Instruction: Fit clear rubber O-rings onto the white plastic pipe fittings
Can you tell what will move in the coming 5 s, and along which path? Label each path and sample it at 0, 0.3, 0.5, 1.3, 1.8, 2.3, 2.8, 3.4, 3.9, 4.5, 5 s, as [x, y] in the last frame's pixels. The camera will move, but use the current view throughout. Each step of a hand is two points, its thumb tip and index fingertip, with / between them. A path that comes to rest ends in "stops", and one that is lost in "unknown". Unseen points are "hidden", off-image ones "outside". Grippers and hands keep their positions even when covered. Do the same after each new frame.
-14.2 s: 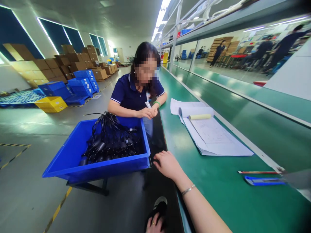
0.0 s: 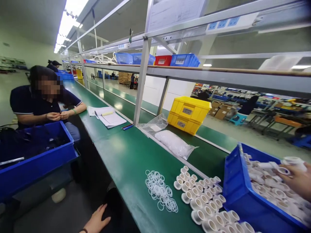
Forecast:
handful of white plastic fittings: hidden hidden [191, 144] [145, 149] [145, 150] [145, 149] [148, 149] stops
left hand: [108, 217]/[105, 205] [97, 183]/[98, 178] [118, 164]/[119, 157] [142, 157]/[143, 141] [142, 158]/[145, 144] [143, 159]/[145, 147] [141, 157]/[144, 149] [140, 151]/[140, 146] [139, 154]/[141, 148] stops

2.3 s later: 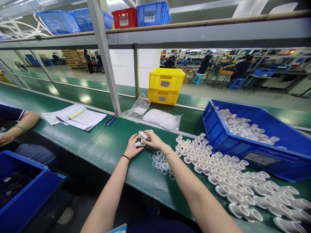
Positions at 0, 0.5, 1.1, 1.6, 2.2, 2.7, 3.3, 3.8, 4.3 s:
left hand: [142, 148]/[141, 136] [140, 147]/[140, 138] [137, 142]/[135, 137] [137, 145]/[137, 139] [137, 144]/[137, 139] [137, 144]/[138, 140] [136, 143]/[136, 138] [134, 147]/[138, 141] [134, 150]/[138, 145]
right hand: [144, 142]/[143, 133] [152, 141]/[152, 129] [151, 140]/[149, 135] [151, 134]/[150, 131] [146, 133]/[147, 129] [152, 134]/[152, 131] [150, 135]/[149, 131] [150, 132]/[150, 130] [155, 140]/[154, 137]

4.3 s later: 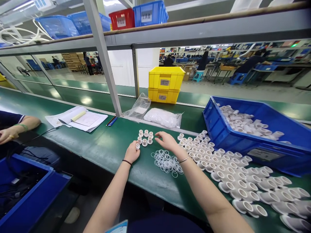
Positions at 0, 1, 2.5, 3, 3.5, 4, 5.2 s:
white plastic pipe fitting: [138, 146] [170, 181] [170, 178] [170, 179] [174, 189] [175, 188] [171, 178]
left hand: [136, 149]/[139, 144] [171, 185]/[172, 175] [171, 183]/[168, 173] [171, 183]/[170, 175] [177, 193]/[176, 185] [174, 192]/[175, 185] [169, 176]/[168, 175]
right hand: [156, 138]/[156, 136] [178, 171]/[178, 162] [177, 181]/[173, 174] [177, 182]/[172, 173] [174, 176]/[169, 173] [175, 175]/[171, 171] [176, 184]/[175, 180]

